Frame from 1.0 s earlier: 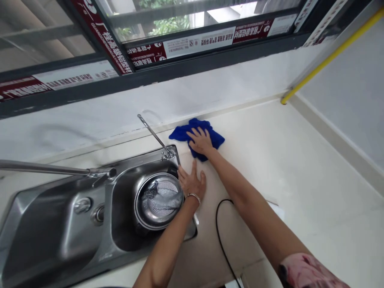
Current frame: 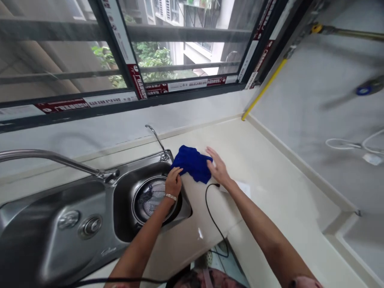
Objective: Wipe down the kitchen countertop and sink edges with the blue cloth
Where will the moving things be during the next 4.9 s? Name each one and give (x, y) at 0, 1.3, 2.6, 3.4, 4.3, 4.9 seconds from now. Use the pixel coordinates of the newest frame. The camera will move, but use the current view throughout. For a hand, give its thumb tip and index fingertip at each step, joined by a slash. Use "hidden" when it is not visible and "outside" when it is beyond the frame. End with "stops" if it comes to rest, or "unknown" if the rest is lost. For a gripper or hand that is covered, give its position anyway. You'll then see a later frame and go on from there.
blue cloth: (193, 163) (191, 172) (194, 150) (194, 167) (191, 154) (190, 159)
left hand: (177, 175)/(183, 169) (190, 175)/(186, 166) (202, 150)/(199, 143) (199, 173)/(195, 162) (199, 155)/(194, 147) (196, 158)/(192, 154)
right hand: (208, 162)/(204, 151) (296, 267)/(295, 251) (297, 269)/(296, 251) (296, 268)/(295, 252) (296, 272)/(295, 255) (297, 271)/(296, 255)

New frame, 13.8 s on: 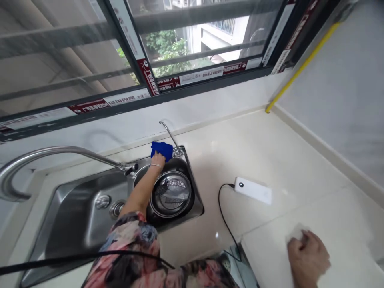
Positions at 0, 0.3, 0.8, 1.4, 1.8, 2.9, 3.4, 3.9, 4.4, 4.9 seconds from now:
blue cloth: (161, 150) (148, 178) (119, 272) (187, 221) (201, 205) (199, 227) (219, 218) (185, 232) (80, 284) (129, 269)
left hand: (167, 159)/(167, 159) (140, 180)/(143, 180) outside/(135, 272) (191, 240)/(190, 227) (208, 218)/(200, 215) (205, 250)/(200, 241) (229, 240)/(223, 234) (186, 253)/(185, 247) outside (142, 287)/(133, 284)

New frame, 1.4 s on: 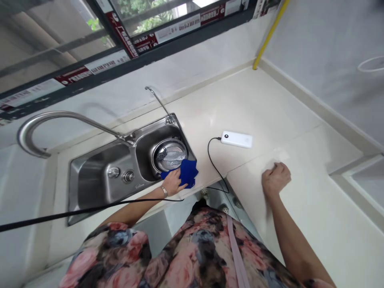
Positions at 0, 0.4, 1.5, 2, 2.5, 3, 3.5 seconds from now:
blue cloth: (182, 173) (192, 159) (192, 174) (207, 166) (181, 180) (108, 220) (141, 207)
left hand: (186, 184)/(185, 177) (199, 168)/(193, 167) (197, 188)/(194, 184) (215, 179)/(212, 177) (184, 193)/(182, 190) (119, 223)/(116, 224) (153, 215)/(147, 216)

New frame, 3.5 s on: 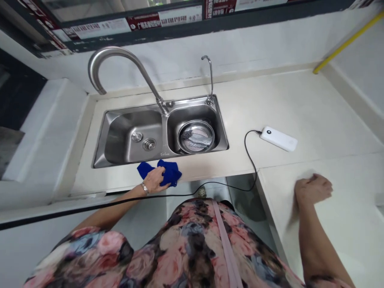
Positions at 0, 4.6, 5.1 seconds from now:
blue cloth: (161, 172) (148, 179) (195, 172)
left hand: (171, 183)/(164, 182) (149, 188)/(149, 178) (199, 179)/(201, 170)

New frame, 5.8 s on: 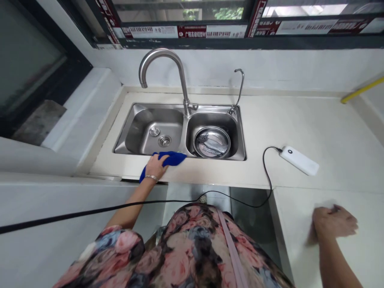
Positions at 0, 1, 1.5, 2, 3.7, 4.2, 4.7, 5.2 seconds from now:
blue cloth: (163, 162) (168, 156) (178, 144) (186, 127) hidden outside outside outside
left hand: (167, 164)/(167, 155) (182, 157)/(180, 156) (187, 149)/(186, 141) (189, 136)/(187, 126) unknown
right hand: (326, 209)/(335, 206) (323, 208)/(335, 205) (323, 208)/(336, 206) (325, 210)/(337, 206) (322, 232)/(301, 216) outside outside outside

